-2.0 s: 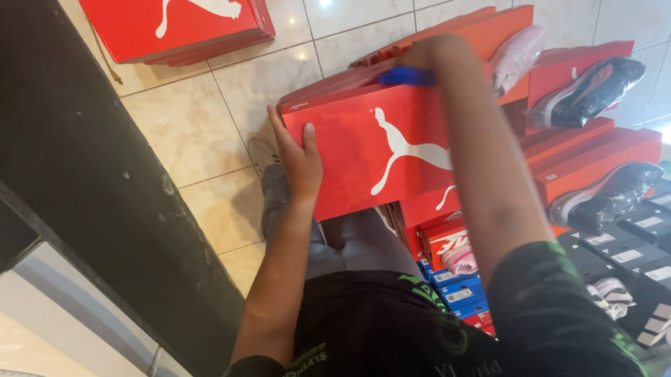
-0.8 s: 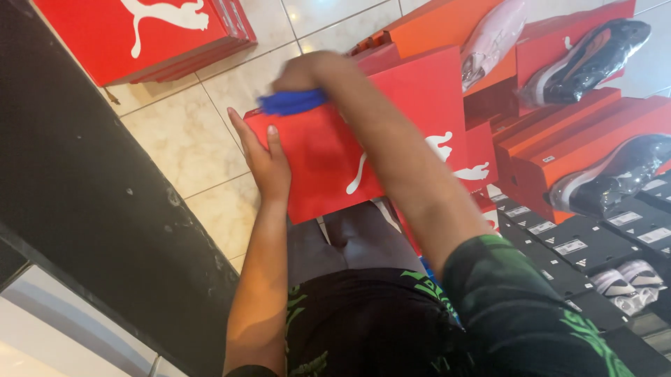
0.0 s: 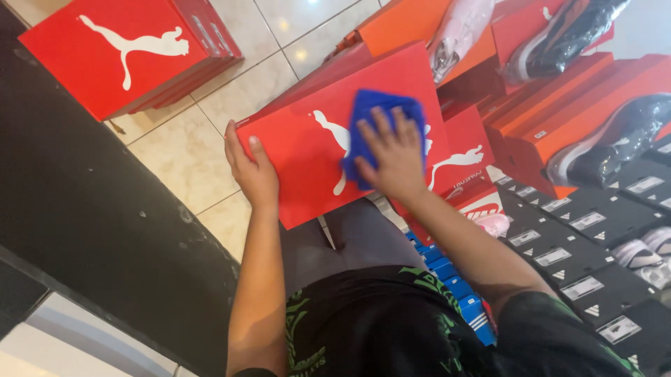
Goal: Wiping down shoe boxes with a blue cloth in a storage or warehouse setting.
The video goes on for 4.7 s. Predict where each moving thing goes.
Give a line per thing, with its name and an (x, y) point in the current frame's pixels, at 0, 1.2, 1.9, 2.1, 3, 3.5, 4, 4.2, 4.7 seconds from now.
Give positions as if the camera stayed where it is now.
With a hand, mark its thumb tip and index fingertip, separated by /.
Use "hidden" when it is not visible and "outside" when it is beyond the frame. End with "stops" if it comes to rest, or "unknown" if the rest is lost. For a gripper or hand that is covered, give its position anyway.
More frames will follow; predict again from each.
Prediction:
blue cloth: (384, 131) (448, 143) (445, 142) (430, 106) (442, 149) (362, 181) (374, 161) (354, 176) (396, 159)
red Puma shoe box with white logo: (344, 136) (343, 126) (345, 125) (345, 123) (370, 125) (370, 117) stops
left hand: (253, 138)/(231, 120) (265, 126)/(234, 112) (266, 125)/(234, 112) (268, 124)/(237, 108) (297, 117)/(281, 96) (333, 71)/(329, 70) (334, 65)/(327, 67) stops
right hand: (359, 155)/(361, 118) (440, 132)/(430, 107) (435, 129)/(425, 113) (424, 92)/(416, 75) (457, 145)/(441, 131) (380, 170)/(394, 158) (388, 154)/(391, 147) (375, 160)/(391, 154) (425, 140)/(410, 140)

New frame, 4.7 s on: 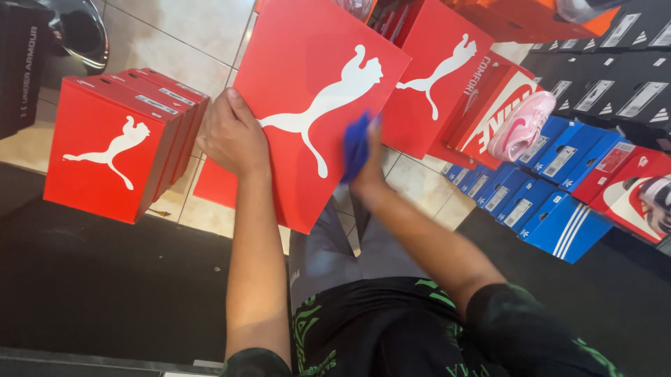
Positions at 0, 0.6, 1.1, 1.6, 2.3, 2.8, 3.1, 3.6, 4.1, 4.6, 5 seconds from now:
blue cloth: (356, 147) (381, 118) (389, 77) (325, 190) (314, 208) (389, 92) (329, 192) (399, 74) (330, 199) (357, 166) (326, 234)
left hand: (233, 94)/(233, 95) (231, 92)/(237, 96) (227, 90)/(234, 92) (233, 89)/(234, 88) (238, 86)/(236, 84) (233, 89)/(240, 91) (232, 88)/(238, 90) (230, 87)/(238, 89) (233, 89)/(240, 91) (233, 95)/(238, 94) (241, 96)/(247, 95)
right hand: (378, 109)/(361, 118) (399, 91)/(370, 75) (401, 49)/(370, 51) (331, 158)/(334, 151) (316, 178)/(325, 172) (398, 62)/(369, 62) (341, 158)/(316, 154) (356, 131)/(338, 124) (341, 167)/(321, 162) (329, 152)/(322, 146) (303, 212)/(311, 194)

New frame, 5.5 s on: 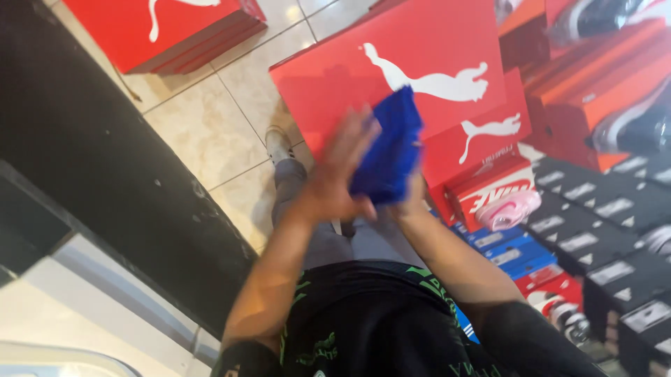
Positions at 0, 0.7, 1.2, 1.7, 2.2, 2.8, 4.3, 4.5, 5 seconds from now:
blue cloth: (388, 147) (299, 143) (297, 136) (269, 84) (266, 74) (264, 74) (398, 81) (422, 60) outside
left hand: (350, 136)/(333, 95) (298, 145)/(285, 116) (315, 154)/(293, 131) (294, 112)/(275, 87) (286, 101)/(265, 76) (282, 98)/(268, 77) (409, 156)/(393, 91) (359, 77)/(351, 37) (341, 52)/(319, 33)
right hand: (372, 159)/(388, 138) (370, 81)/(394, 34) (364, 89)/(387, 36) (365, 86)/(388, 34) (366, 86)/(387, 33) (365, 88)/(388, 35) (466, 86)/(480, 46) (405, 119)/(421, 73) outside

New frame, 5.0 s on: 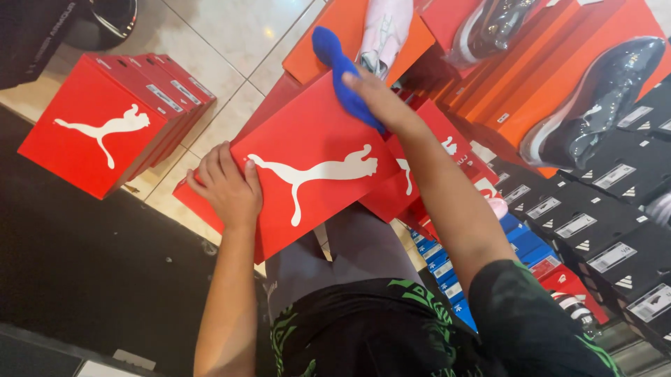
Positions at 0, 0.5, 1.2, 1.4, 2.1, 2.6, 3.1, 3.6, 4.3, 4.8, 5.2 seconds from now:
blue cloth: (346, 79) (400, 151) (442, 165) (448, 179) (335, 223) (336, 218) (355, 226) (303, 268) (327, 238) (286, 239) (371, 192)
red Puma shoe box with white logo: (297, 168) (298, 171) (288, 226) (301, 238) (306, 215) (299, 224) (309, 206) (303, 214) (310, 211) (309, 209) (305, 226)
left hand: (246, 160)/(227, 146) (255, 164)/(230, 150) (245, 303)/(252, 289) (251, 316)/(253, 306) (262, 287)/(250, 267) (262, 295)/(251, 275) (266, 281)/(258, 263) (261, 289)/(253, 269) (264, 286)/(255, 268) (267, 284)/(258, 267) (264, 299)/(255, 278)
right hand: (344, 81)/(337, 62) (388, 149)/(388, 144) (436, 169)/(408, 154) (433, 196)/(407, 170) (317, 252)/(312, 214) (318, 251)/(312, 212) (340, 254)/(333, 215) (308, 295)/(289, 265) (323, 266)/(308, 235) (278, 268)/(267, 235) (343, 212)/(348, 178)

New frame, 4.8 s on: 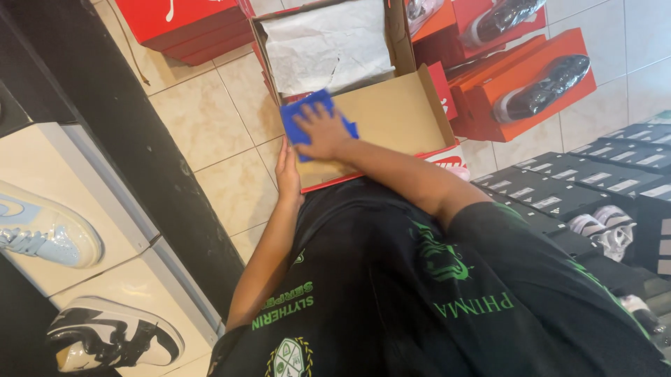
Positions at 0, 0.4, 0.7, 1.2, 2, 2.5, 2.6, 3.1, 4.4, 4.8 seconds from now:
blue cloth: (315, 123) (399, 97) (339, 137) (398, 112) (396, 103) (374, 116) (392, 101) (360, 129) (323, 146) (483, 81)
red Puma shoe box with white logo: (348, 90) (346, 91) (346, 94) (343, 93) (343, 94) (343, 89) (343, 89) (346, 90) (349, 92) (350, 62)
left hand: (289, 148)/(283, 136) (288, 147)/(283, 135) (289, 148)/(284, 137) (289, 150)/(283, 137) (288, 149)/(282, 136) (283, 148)/(279, 135) (285, 148)/(279, 136) (285, 148)/(281, 136) (290, 141)/(285, 131) (274, 109)/(284, 104)
right hand: (299, 147)/(298, 117) (372, 109)/(383, 85) (320, 158)/(323, 127) (371, 125)/(388, 100) (369, 114)/(384, 90) (359, 139)/(358, 109) (364, 123)/(371, 93) (345, 153)/(340, 121) (329, 151)/(315, 137) (440, 57)/(434, 41)

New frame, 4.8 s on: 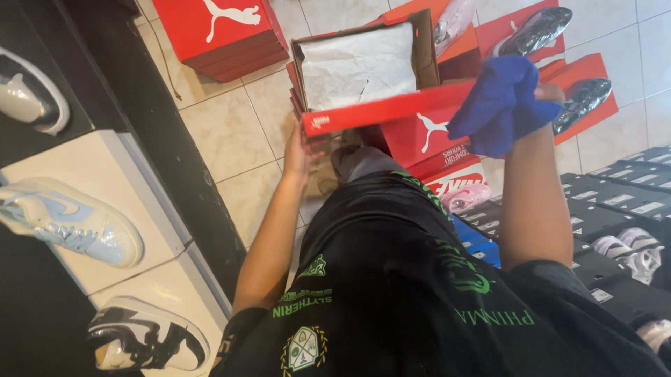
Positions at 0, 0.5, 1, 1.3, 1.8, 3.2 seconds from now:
blue cloth: (501, 105) (416, 123) (398, 118) (337, 87) (224, 91) (344, 125)
red Puma shoe box with white logo: (372, 82) (350, 105) (327, 95) (259, 60) (147, 80) (206, 24)
left hand: (296, 122)/(305, 118) (286, 120)/(284, 133) (279, 114)/(271, 115) (205, 100)/(195, 105) (97, 119)/(111, 126) (256, 82)/(255, 74)
right hand: (460, 80)/(454, 65) (410, 102)/(420, 96) (387, 96)/(393, 100) (321, 66)/(339, 64) (211, 75)/(224, 71) (362, 124)/(349, 120)

